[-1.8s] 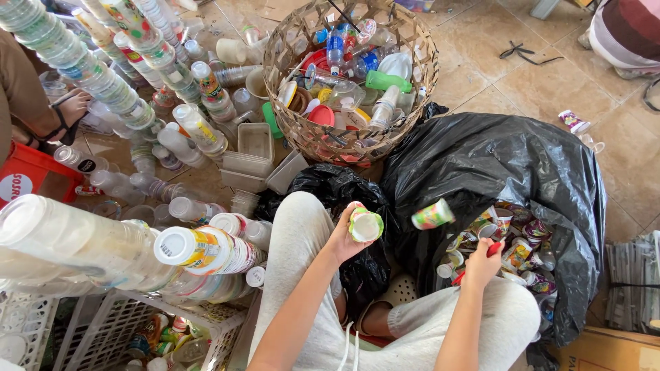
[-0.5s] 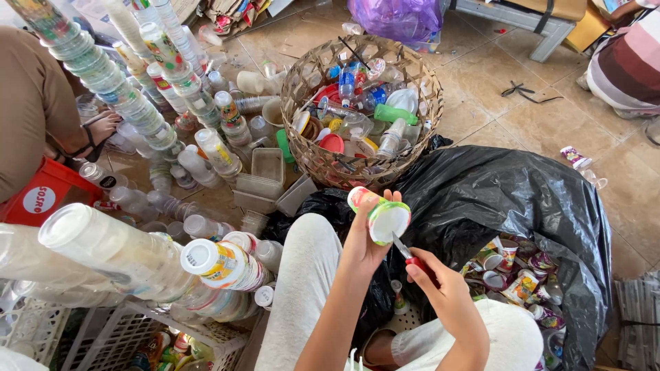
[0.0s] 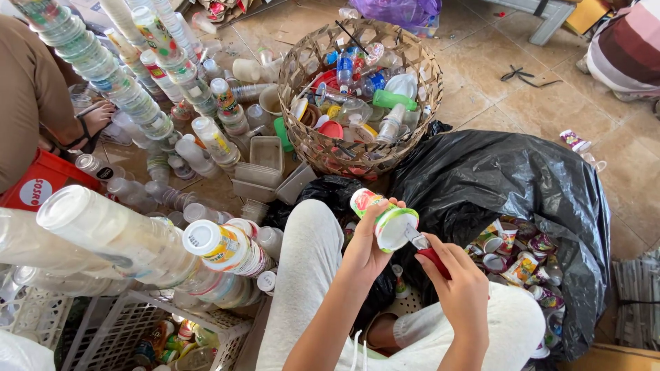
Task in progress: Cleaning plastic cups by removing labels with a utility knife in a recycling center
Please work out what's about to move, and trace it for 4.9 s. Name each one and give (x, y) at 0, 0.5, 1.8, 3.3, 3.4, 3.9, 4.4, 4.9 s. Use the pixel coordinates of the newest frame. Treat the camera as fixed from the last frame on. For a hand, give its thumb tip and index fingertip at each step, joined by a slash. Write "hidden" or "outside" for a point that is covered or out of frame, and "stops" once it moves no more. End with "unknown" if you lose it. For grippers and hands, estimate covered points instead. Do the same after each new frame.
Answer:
green-labelled plastic cup: (384, 218) (379, 214) (369, 220) (347, 242) (345, 240) (342, 233) (347, 235) (350, 231)
red utility knife: (431, 257) (411, 280) (415, 268) (399, 289) (398, 285) (393, 272) (396, 280) (401, 269)
left hand: (382, 204)/(392, 201) (363, 204)/(381, 179) (347, 197)/(367, 194) (317, 223)/(317, 209) (317, 223)/(317, 210) (315, 215)/(315, 206) (318, 213)/(318, 204) (322, 212)/(322, 204)
right hand: (418, 258)/(426, 236) (404, 281)/(404, 263) (405, 268)/(410, 250) (383, 293)/(382, 274) (383, 290)/(382, 271) (379, 275)/(380, 251) (382, 284)/(382, 264) (385, 270)/(386, 247)

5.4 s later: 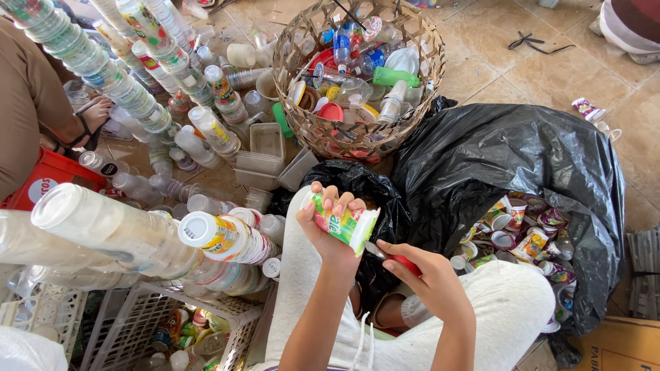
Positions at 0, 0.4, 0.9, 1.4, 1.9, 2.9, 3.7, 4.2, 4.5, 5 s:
green-labelled plastic cup: (344, 223) (345, 217) (334, 205) (332, 207) (338, 209) (338, 224) (341, 218) (350, 208) (345, 213) (346, 213)
red utility knife: (400, 262) (401, 253) (407, 258) (423, 240) (424, 239) (394, 273) (411, 258) (413, 260) (419, 269) (427, 275)
left hand: (313, 203)/(314, 191) (314, 197)/(314, 189) (300, 187)/(309, 181) (300, 186)/(307, 179) (306, 188)/(316, 182) (302, 202)/(307, 187) (303, 194)/(313, 182) (319, 193)/(329, 164) (316, 199)/(335, 182) (333, 206)/(324, 169)
right hand: (385, 267)/(384, 250) (384, 255)/(384, 231) (401, 262)/(407, 239) (432, 243)/(416, 211) (436, 244)/(410, 228) (385, 284)/(384, 257) (407, 263)/(402, 245) (411, 266)/(404, 247) (402, 277)/(396, 254) (421, 277)/(414, 250)

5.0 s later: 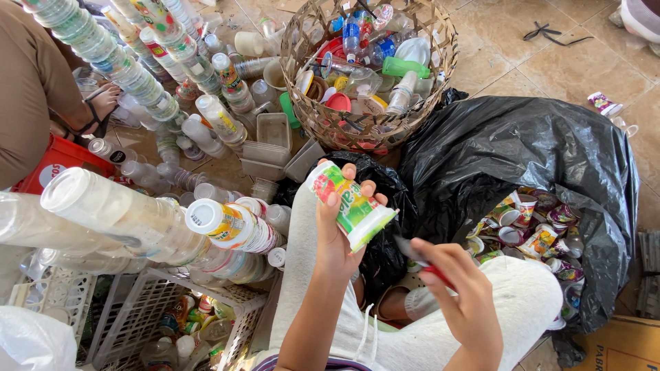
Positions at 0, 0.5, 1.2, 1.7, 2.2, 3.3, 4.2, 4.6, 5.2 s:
green-labelled plastic cup: (350, 204) (342, 196) (344, 194) (341, 193) (340, 192) (341, 192) (340, 194) (341, 204) (345, 211)
red utility knife: (431, 268) (455, 252) (455, 252) (460, 219) (428, 233) (421, 237) (432, 244) (412, 259) (404, 268)
left hand: (337, 197)/(328, 160) (326, 187)/(335, 170) (328, 181)/(338, 167) (318, 175)/(332, 167) (325, 178)/(335, 167) (327, 176)/(335, 166) (322, 177)/(334, 168) (318, 186)/(330, 170) (329, 196)/(325, 166)
right hand: (425, 270)/(418, 243) (464, 242)/(465, 217) (461, 240)/(469, 212) (486, 216)/(460, 198) (439, 227)/(416, 233) (430, 225)/(408, 227) (433, 256)/(417, 224) (409, 266)/(400, 234) (398, 285)/(387, 259)

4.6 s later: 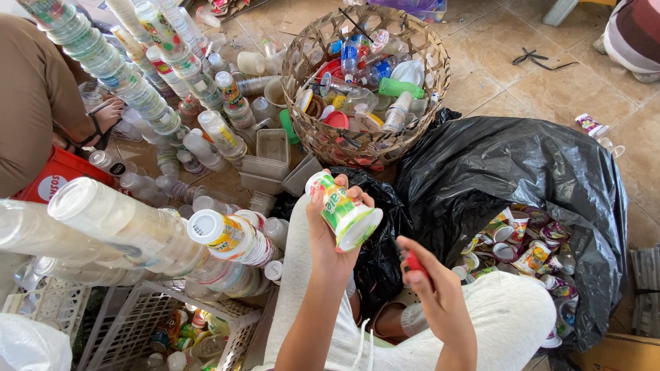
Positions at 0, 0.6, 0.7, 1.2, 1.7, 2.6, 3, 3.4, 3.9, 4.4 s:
green-labelled plastic cup: (343, 211) (347, 218) (349, 218) (359, 216) (359, 216) (367, 226) (354, 221) (318, 202) (352, 191) (367, 221)
red utility knife: (411, 266) (404, 274) (405, 275) (416, 266) (419, 253) (431, 239) (412, 238) (425, 226) (431, 234) (438, 242)
left hand: (321, 193)/(333, 178) (332, 203)/(328, 174) (336, 203)/(331, 172) (348, 204)/(339, 175) (345, 196)/(338, 180) (356, 207)/(351, 190) (339, 202)/(334, 192) (286, 185)/(297, 177) (321, 182)/(344, 166) (357, 228)/(360, 175)
right hand: (409, 273)/(400, 241) (397, 291)/(387, 266) (399, 291)/(389, 265) (404, 277)/(400, 253) (405, 259)/(403, 240) (397, 243)/(414, 225) (381, 247)/(394, 231) (395, 218)/(410, 217) (379, 202)/(384, 197) (420, 241)/(415, 219)

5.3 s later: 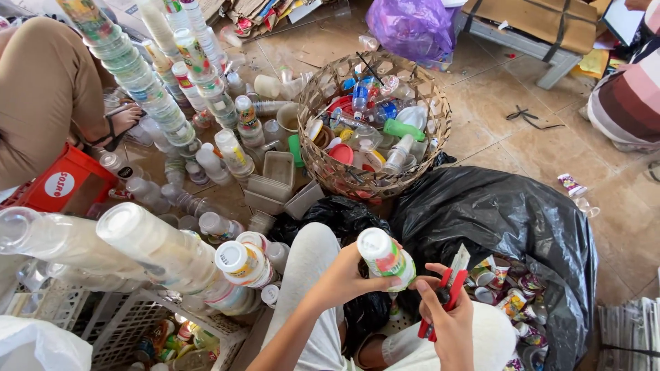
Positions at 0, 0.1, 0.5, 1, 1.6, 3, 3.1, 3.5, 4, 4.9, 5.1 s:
green-labelled plastic cup: (387, 259) (378, 251) (378, 255) (376, 247) (383, 247) (372, 247) (371, 247) (369, 248) (376, 252) (385, 257) (387, 258)
red utility knife: (447, 289) (443, 290) (424, 311) (408, 313) (415, 306) (407, 295) (410, 291) (423, 281) (419, 274) (442, 266) (456, 267)
left hand: (393, 284)/(395, 249) (388, 271)/(388, 246) (369, 250)/(395, 242) (372, 238)/(382, 216) (389, 244)/(387, 219) (366, 232)/(365, 222) (364, 231)/(365, 224) (366, 234)/(364, 228) (377, 240)/(373, 233) (406, 273)/(386, 246) (406, 281)/(394, 244)
right hand: (423, 285)/(429, 267) (427, 286)/(426, 269) (429, 315)/(421, 286) (399, 323)/(403, 296) (409, 316)/(410, 290) (402, 302)/(403, 277) (404, 294)/(408, 272) (396, 284)/(411, 267) (394, 278)/(406, 265) (408, 264)/(427, 252) (427, 264)/(443, 251)

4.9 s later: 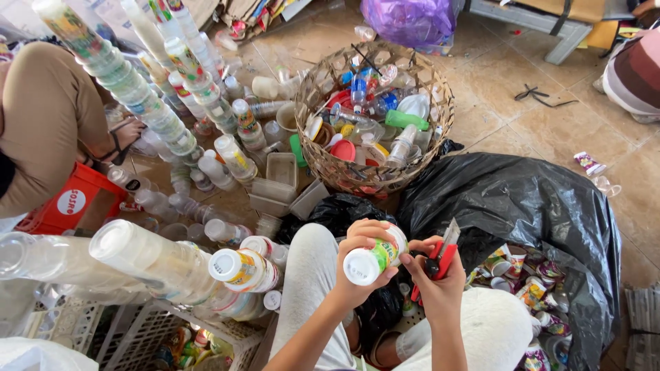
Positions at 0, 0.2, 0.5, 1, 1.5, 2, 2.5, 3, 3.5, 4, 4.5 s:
green-labelled plastic cup: (375, 256) (381, 255) (384, 253) (388, 258) (377, 284) (403, 287) (414, 281) (413, 263) (405, 249) (411, 260) (417, 243)
red utility knife: (439, 260) (455, 260) (462, 244) (465, 247) (444, 267) (442, 272) (439, 280) (442, 282) (426, 276) (431, 271) (442, 276)
left hand: (399, 270)/(375, 244) (399, 279)/(383, 241) (401, 275)/(396, 234) (362, 234)/(368, 208) (403, 266)/(400, 258) (406, 251)/(403, 248) (406, 245)/(403, 243) (406, 248)/(406, 243) (390, 243)/(397, 242) (396, 246)/(399, 245) (413, 255)/(414, 255)
right hand: (405, 259)/(424, 246) (425, 259)/(441, 244) (432, 249)/(445, 228) (429, 249)/(447, 236) (410, 265)/(427, 256) (440, 275)/(431, 254) (422, 283)/(433, 252) (426, 285)/(436, 254) (411, 276)/(426, 250) (415, 265)/(434, 244) (425, 268)/(445, 246)

